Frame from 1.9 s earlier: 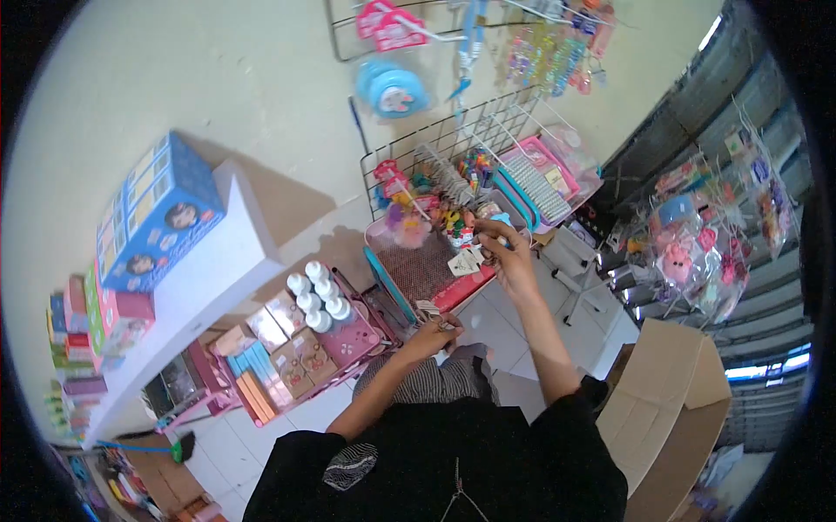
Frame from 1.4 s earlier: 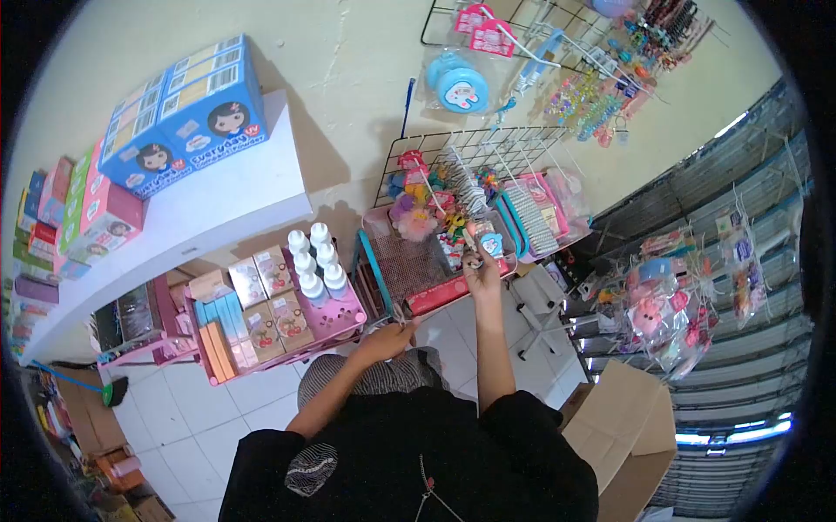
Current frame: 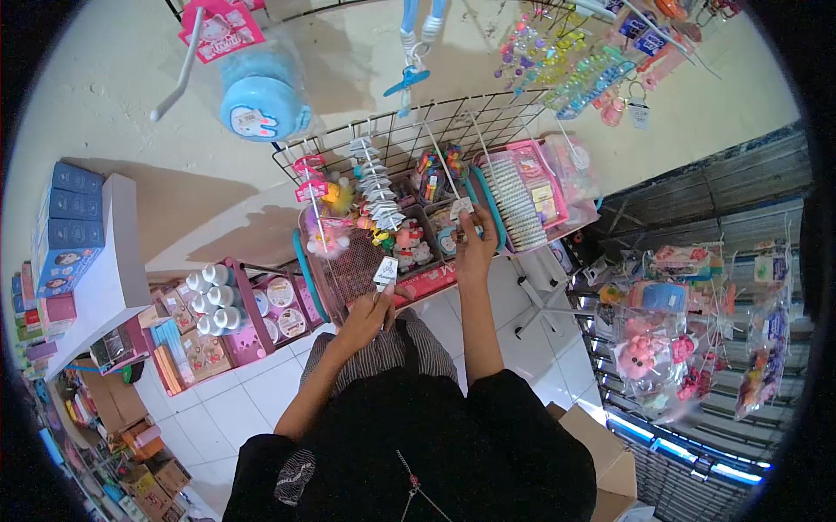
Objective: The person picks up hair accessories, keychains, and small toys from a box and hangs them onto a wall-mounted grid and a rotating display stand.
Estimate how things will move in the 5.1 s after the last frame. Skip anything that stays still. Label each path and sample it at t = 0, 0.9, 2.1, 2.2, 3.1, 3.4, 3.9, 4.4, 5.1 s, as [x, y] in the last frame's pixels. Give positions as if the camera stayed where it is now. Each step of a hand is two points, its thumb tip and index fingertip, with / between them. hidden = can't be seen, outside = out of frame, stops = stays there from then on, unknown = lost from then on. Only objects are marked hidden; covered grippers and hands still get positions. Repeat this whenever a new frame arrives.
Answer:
blue and white figure keychain with white tag: [470, 222] [448, 170] hidden hidden hidden hidden hidden hidden hidden
dark blue figure keychain with white tag: [384, 290] [440, 247] [441, 167] hidden hidden hidden hidden hidden hidden
blue and cream figure keychain with white tag: hidden hidden hidden hidden hidden [530, 509] [532, 512] [534, 515] [661, 514]
dark figure keychain with white tag: hidden hidden hidden hidden hidden hidden [541, 477] [559, 479] [614, 430]
left hand: [390, 288]/[404, 300] [443, 252]/[456, 273] [431, 287]/[422, 265] [430, 299]/[423, 278] outside [554, 485]/[560, 478] [531, 468]/[548, 459] [549, 474]/[547, 470] [605, 386]/[600, 397]
right hand: [464, 214]/[472, 206] [450, 242]/[438, 231] [430, 158]/[437, 159] [441, 189]/[452, 182] outside [527, 511]/[529, 512] [518, 500]/[526, 503] [531, 514]/[534, 520] [655, 508]/[669, 498]

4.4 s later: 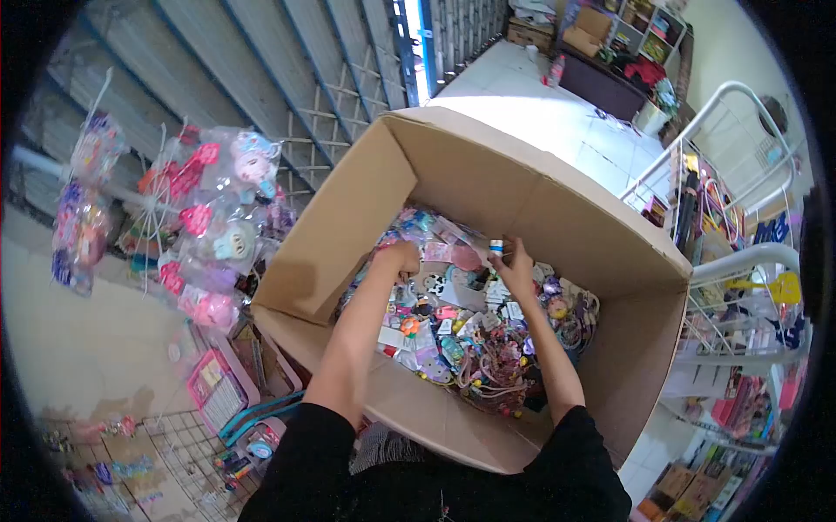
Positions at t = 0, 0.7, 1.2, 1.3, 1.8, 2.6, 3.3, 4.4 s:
blue and cream figure keychain with white tag: [496, 248] [153, 404] [227, 489] [240, 486] [253, 453] [222, 481] [209, 483] [221, 480]
dark figure keychain with white tag: [404, 277] [204, 445] [258, 504] [262, 508] [223, 510] [223, 499] stops
left hand: [414, 277]/[414, 279] [207, 429]/[215, 427] [257, 490]/[259, 488] [261, 494]/[262, 491] [221, 491]/[226, 487] [219, 485]/[224, 484] [222, 493]/[222, 491] [221, 490]/[220, 497]
right hand: [494, 257]/[508, 238] [163, 424]/[147, 396] [236, 500]/[238, 494] [249, 497]/[252, 491] [255, 463]/[261, 456] [227, 489]/[227, 485] [193, 481]/[203, 485] [211, 472]/[217, 477]

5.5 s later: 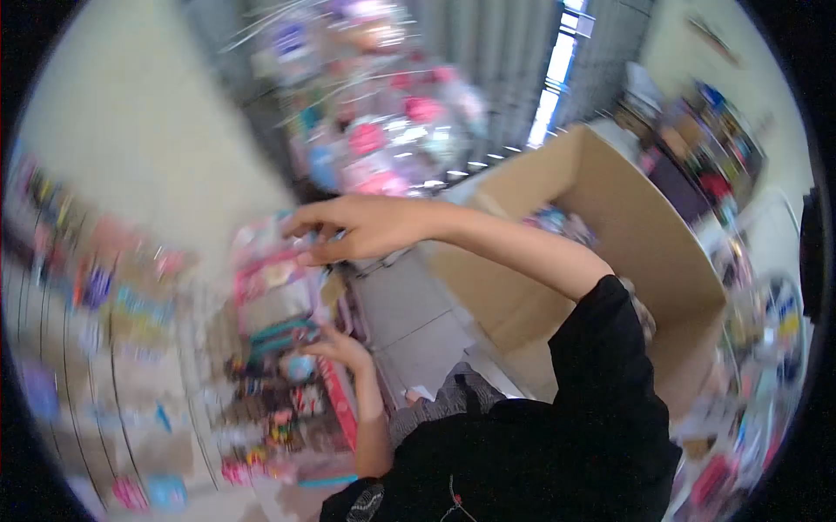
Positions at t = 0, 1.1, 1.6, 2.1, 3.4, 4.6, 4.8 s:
pink pom-pom keychain: hidden hidden hidden [625, 225] [226, 432] [268, 437] [269, 438]
green bead charm on white card: hidden [592, 291] [626, 257] [619, 172] [289, 482] [280, 491] [281, 491]
left hand: [319, 318]/[296, 329] [597, 288]/[597, 282] [625, 253]/[624, 249] [614, 164]/[607, 164] [281, 469]/[286, 470] [272, 480]/[271, 481] [270, 481]/[273, 482]
right hand: [314, 267]/[297, 239] [613, 294]/[618, 292] [620, 300]/[623, 295] [636, 230]/[640, 230] [239, 423]/[243, 450] [280, 446]/[274, 453] [280, 448]/[274, 455]

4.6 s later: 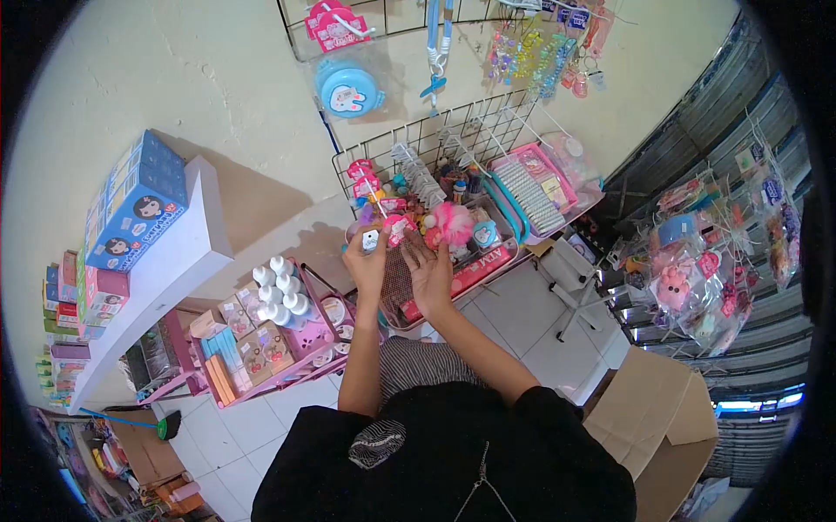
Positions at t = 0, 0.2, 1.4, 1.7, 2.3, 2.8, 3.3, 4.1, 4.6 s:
pink pom-pom keychain: [451, 223] [451, 225] [387, 226] stops
green bead charm on white card: [370, 241] [370, 243] [352, 215] [386, 226] [541, 161] [612, 24] [548, 24] hidden hidden
left hand: [386, 231]/[380, 229] [383, 229]/[379, 232] [360, 207]/[354, 204] [333, 206]/[387, 196] [503, 203]/[484, 147] [375, 200]/[376, 185] [420, 203]/[420, 193] unknown
right hand: [445, 240]/[424, 231] [448, 242]/[428, 233] [428, 268]/[428, 257] [430, 247]/[419, 231] [529, 185]/[509, 191] [608, 38]/[589, 50] [549, 33]/[533, 44] unknown

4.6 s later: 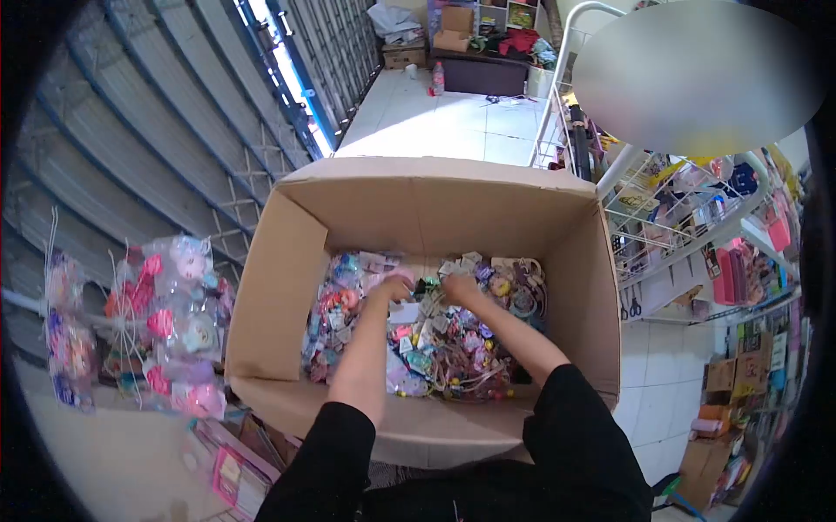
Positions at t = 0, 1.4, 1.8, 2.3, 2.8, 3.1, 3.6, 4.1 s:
left hand: [413, 304]/[414, 290] [170, 430]/[163, 429] unknown
right hand: [443, 302]/[449, 289] [200, 342]/[198, 320] unknown

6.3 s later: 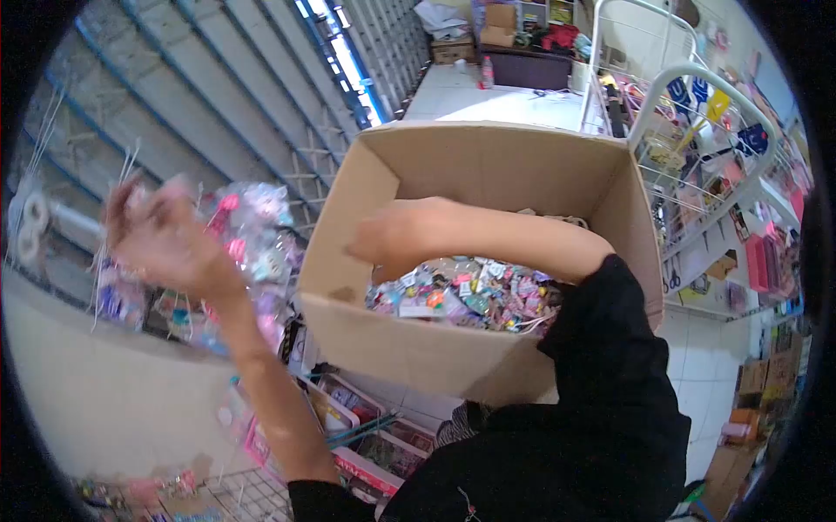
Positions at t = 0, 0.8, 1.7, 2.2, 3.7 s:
round blue bunny mirror in clear bag: hidden [456, 249] [406, 222] [142, 441] hidden
packaged round pink mirror with cow-print header: hidden [447, 228] [466, 148] [259, 276] [253, 487]
left hand: [170, 185]/[126, 185] [463, 258]/[443, 254] [403, 226]/[399, 226] [149, 449]/[135, 426] unknown
right hand: [382, 279]/[366, 255] [457, 234]/[478, 214] [480, 155]/[475, 139] [283, 287]/[262, 237] [263, 487]/[237, 466]

